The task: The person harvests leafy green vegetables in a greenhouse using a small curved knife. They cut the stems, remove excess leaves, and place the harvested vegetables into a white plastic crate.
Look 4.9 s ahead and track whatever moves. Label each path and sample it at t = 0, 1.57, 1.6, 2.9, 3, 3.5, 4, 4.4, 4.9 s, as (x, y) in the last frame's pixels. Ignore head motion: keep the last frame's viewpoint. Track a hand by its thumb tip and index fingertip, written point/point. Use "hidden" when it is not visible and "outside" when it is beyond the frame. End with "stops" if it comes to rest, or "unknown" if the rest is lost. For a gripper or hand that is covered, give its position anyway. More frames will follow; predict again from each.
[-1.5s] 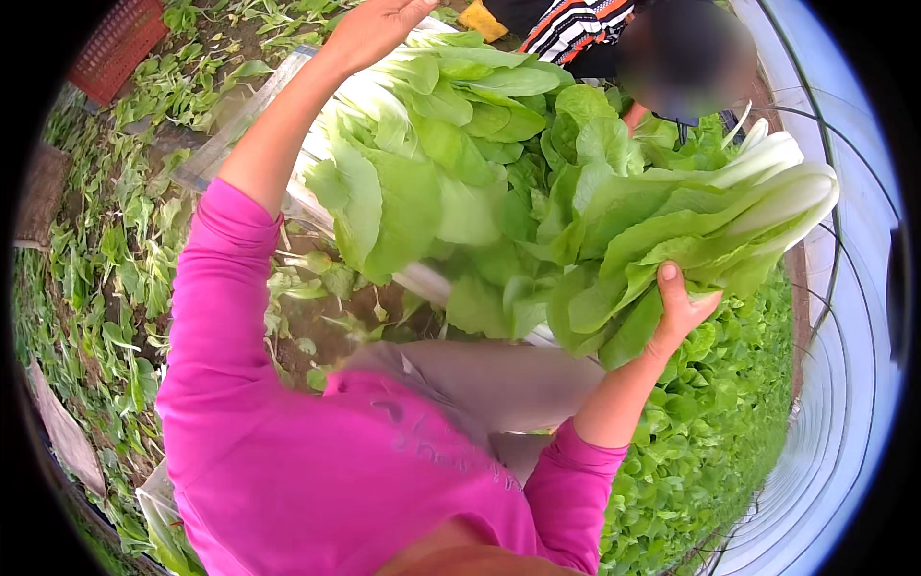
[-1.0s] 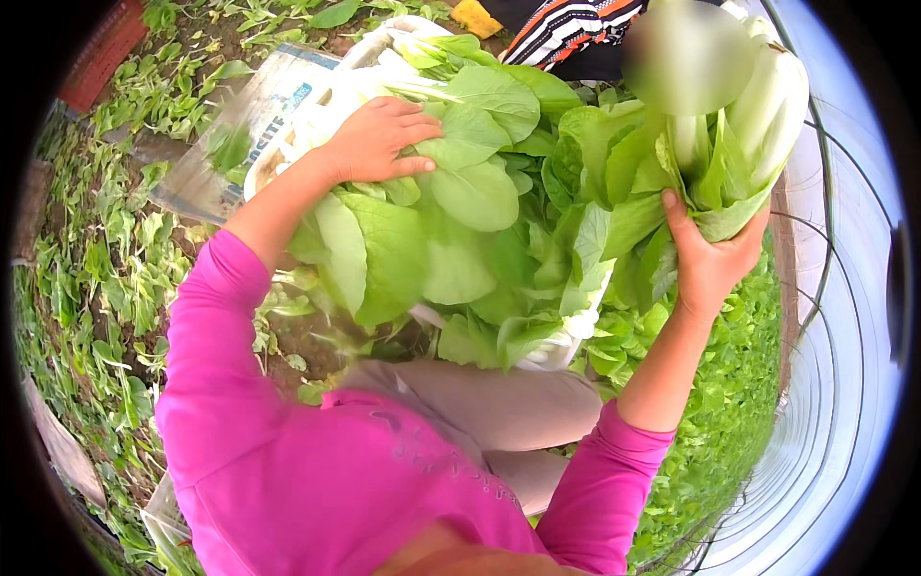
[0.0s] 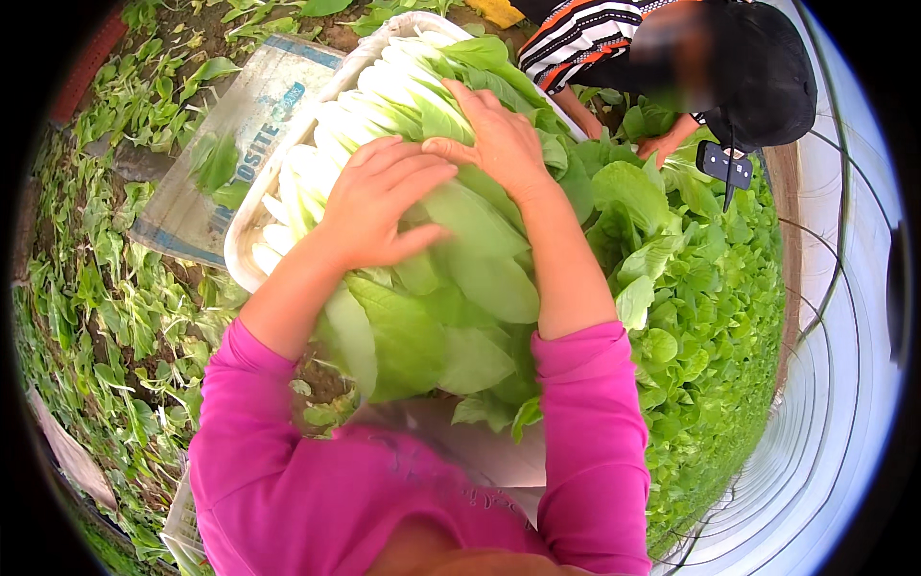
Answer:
bunch of bok choy: (468, 104) (501, 113) stops
small green leaf: hidden outside (155, 38) hidden hidden hidden hidden hidden hidden
left hand: (443, 227)/(447, 172) (426, 143)/(432, 96) (422, 139)/(432, 91) (432, 124)/(428, 81) (429, 123)/(426, 79) (437, 124)/(434, 81) (425, 119)/(424, 75) (412, 102)/(412, 60) (397, 89)/(397, 53)
right hand: (423, 150)/(451, 85) (356, 10)/outside (283, 29)/outside (580, 201)/(586, 178) (584, 195)/(600, 161) (571, 209)/(575, 181) (590, 182)/(596, 152) (672, 217)/(688, 183) (534, 228)/(555, 197)

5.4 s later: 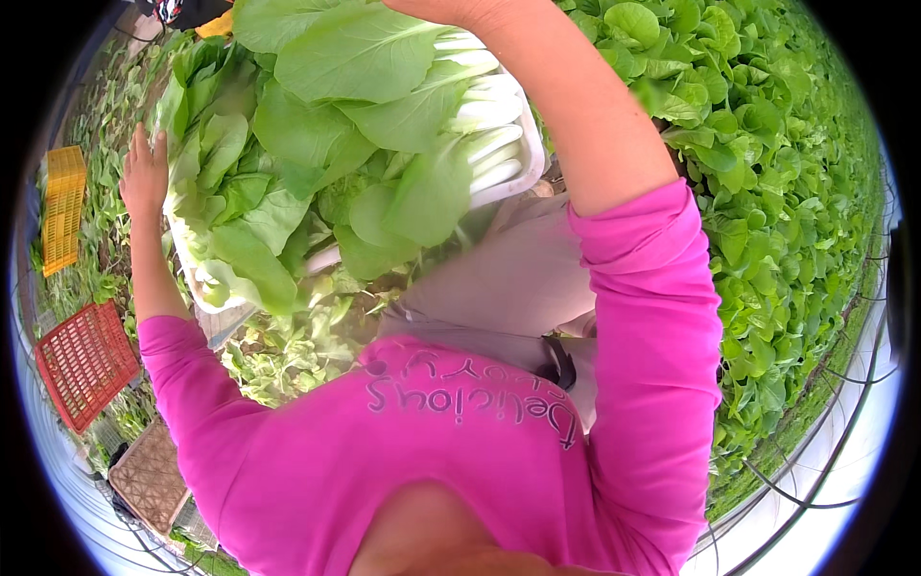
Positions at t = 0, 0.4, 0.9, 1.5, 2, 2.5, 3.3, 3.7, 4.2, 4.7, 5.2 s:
bunch of bok choy: hidden hidden hidden hidden hidden hidden hidden hidden hidden (609, 85) (551, 60)
left hand: (163, 134)/(140, 124) (406, 255)/(439, 213) (357, 224)/(402, 193) (379, 89)/(359, 55) (442, 106)/(438, 48) (452, 129)/(442, 86) (414, 194)/(432, 147) (445, 204)/(457, 151) (623, 176)/(632, 153) (603, 181)/(607, 174) (574, 102)/(580, 94)
right hand: outside (425, 95)/(422, 54) (436, 118)/(433, 77) (561, 82)/(554, 72) (493, 108)/(503, 86) (532, 68)/(484, 74) (544, 76)/(533, 63) (608, 119)/(618, 92) (658, 236)/(660, 228) (627, 217)/(633, 213) (631, 225)/(640, 220)

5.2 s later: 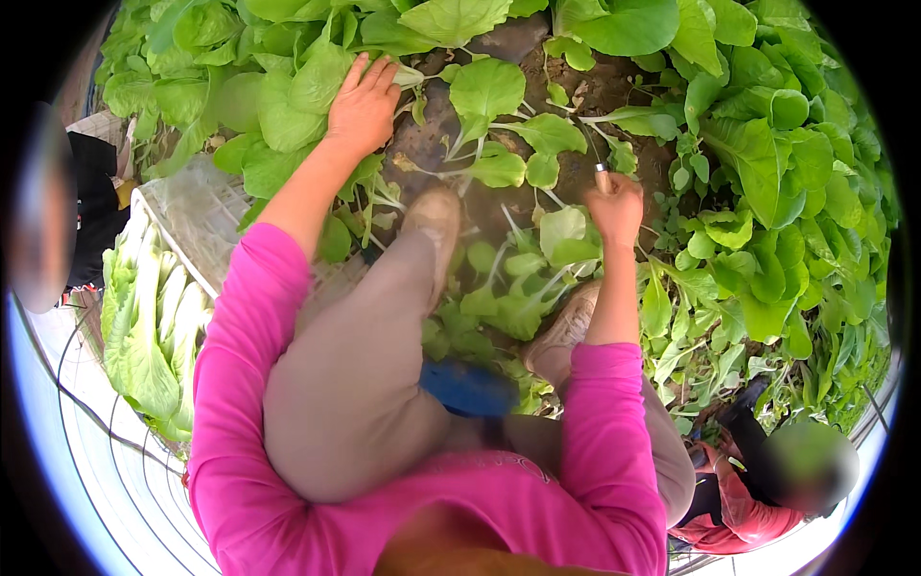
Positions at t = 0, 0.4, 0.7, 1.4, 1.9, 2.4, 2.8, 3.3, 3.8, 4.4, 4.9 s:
small curved knife with wooden handle: (599, 164) (450, 132) (441, 102) (512, 120) (577, 144) (492, 95) (468, 65) (458, 61) (445, 89) (610, 104) (638, 140)
bunch of bok choy: (328, 84) (316, 100) (316, 102) (358, 105) (438, 165) (334, 76) (329, 93) (332, 90) (329, 91) (426, 96) (454, 131)
left hand: (388, 104)/(391, 85) (383, 116)/(381, 93) (383, 114)/(380, 94) (402, 118)/(407, 101) (498, 191)/(511, 128) (405, 61)/(413, 47) (375, 74)/(387, 57) (378, 99)/(388, 72) (373, 104)/(378, 77) (435, 132)/(459, 112) (464, 186)/(480, 155)
right hand: (597, 193)/(612, 174) (454, 151)/(462, 132) (445, 111)/(443, 106) (497, 130)/(495, 131) (520, 148)/(541, 148) (487, 106)/(489, 102) (469, 77)/(466, 75) (458, 73)/(457, 70) (439, 100)/(445, 96) (574, 122)/(578, 108) (582, 151)/(602, 131)

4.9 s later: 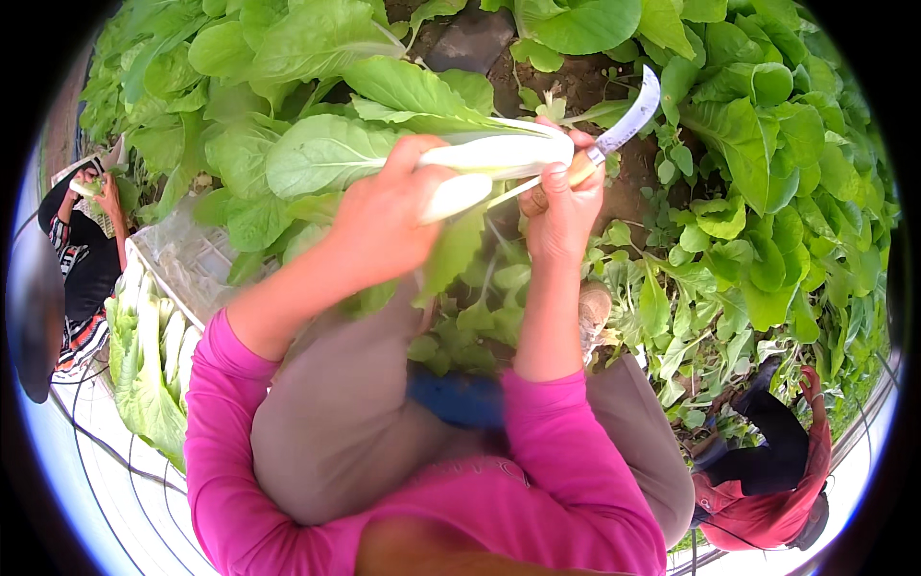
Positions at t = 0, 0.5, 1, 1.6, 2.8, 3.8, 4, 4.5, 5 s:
small curved knife with wooden handle: (609, 141) (598, 151) (430, 84) (410, 75) (636, 171) (702, 556) (703, 560) (528, 303) (440, 199)
bunch of bok choy: (420, 156) (423, 190) (289, 101) (278, 96) (369, 94) (493, 554) (484, 565) (410, 570) (243, 247)
left hand: (436, 210)/(449, 176) (484, 226)/(494, 132) (363, 91)/(364, 66) (353, 86)/(353, 59) (376, 151)/(401, 93) (514, 567)/outside outside unknown
right hand: (551, 161)/(574, 135) (514, 159)/(551, 141) (430, 95)/(432, 86) (405, 78)/(406, 74) (560, 171)/(597, 159) (602, 570)/(699, 538) outside/(684, 550) (788, 488)/(791, 356) (448, 212)/(454, 203)

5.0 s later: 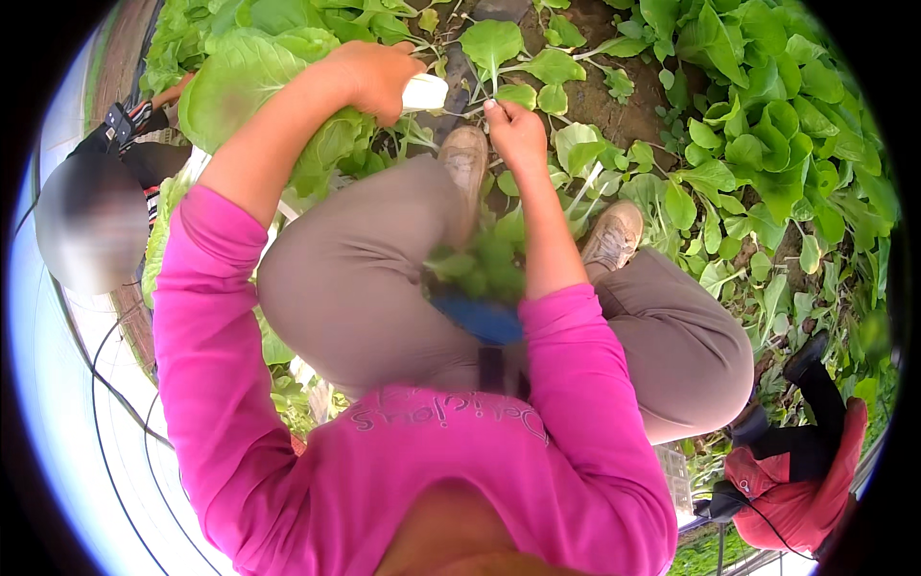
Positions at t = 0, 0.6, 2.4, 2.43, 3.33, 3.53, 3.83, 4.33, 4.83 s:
small curved knife with wooden handle: (481, 109) (431, 100) (652, 289) (652, 289) hidden hidden hidden hidden hidden
bunch of bok choy: (317, 98) (318, 104) (511, 238) (505, 248) (635, 257) (641, 246) (623, 225) (244, 174) (117, 281)
left hand: (376, 119)/(413, 72) (363, 121)/(374, 88) (505, 297)/(627, 97) (502, 309)/(625, 102) (552, 407)/(754, 116) (579, 378)/(677, 52) (546, 323)/outside unknown
right hand: (486, 106)/(492, 110) (433, 102)/(434, 99) unknown

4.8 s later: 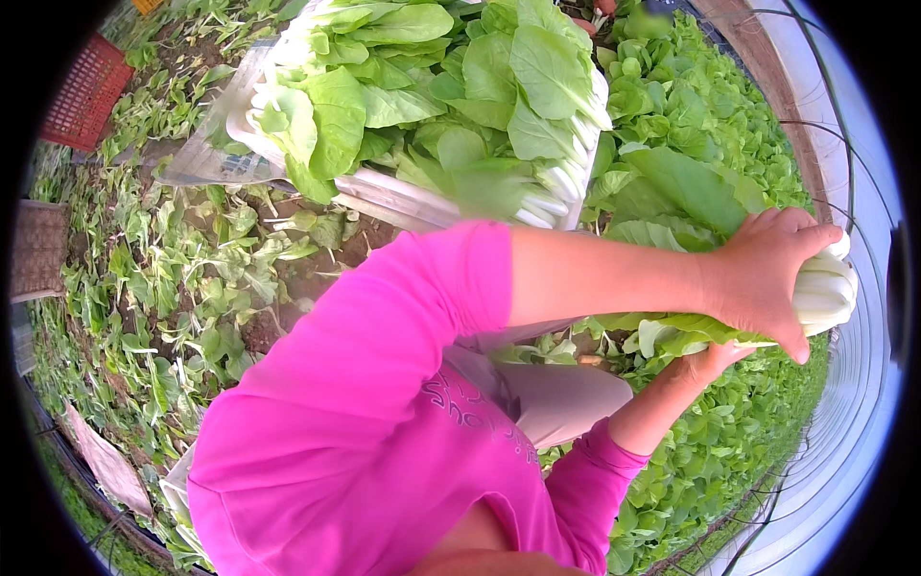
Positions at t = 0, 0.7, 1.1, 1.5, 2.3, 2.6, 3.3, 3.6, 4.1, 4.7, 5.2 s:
bunch of bok choy: (727, 274) (725, 373) (721, 299) (670, 213) (581, 171) (566, 171) (549, 143) (543, 147) (544, 145) (273, 36) (314, 98)
left hand: (786, 360)/(827, 234) (740, 430)/(816, 343) (725, 378)/(803, 252) (726, 317)/(744, 103) (281, 85)/(282, 70) (277, 76)/(275, 67) (260, 89)/(257, 73) (278, 182)/(284, 127) (324, 141)/(319, 109) (327, 160)/(322, 141) (328, 210)/(330, 194)
right hand: (731, 312)/(757, 300) (737, 382)/(760, 379) (704, 314)/(730, 303) (671, 241)/(689, 218) (609, 202)/(609, 185) (602, 195)/(599, 181) (546, 170)/(583, 139) (547, 168)/(586, 138) (538, 173)/(598, 140) (332, 51)/outside (293, 125)/(270, 74)

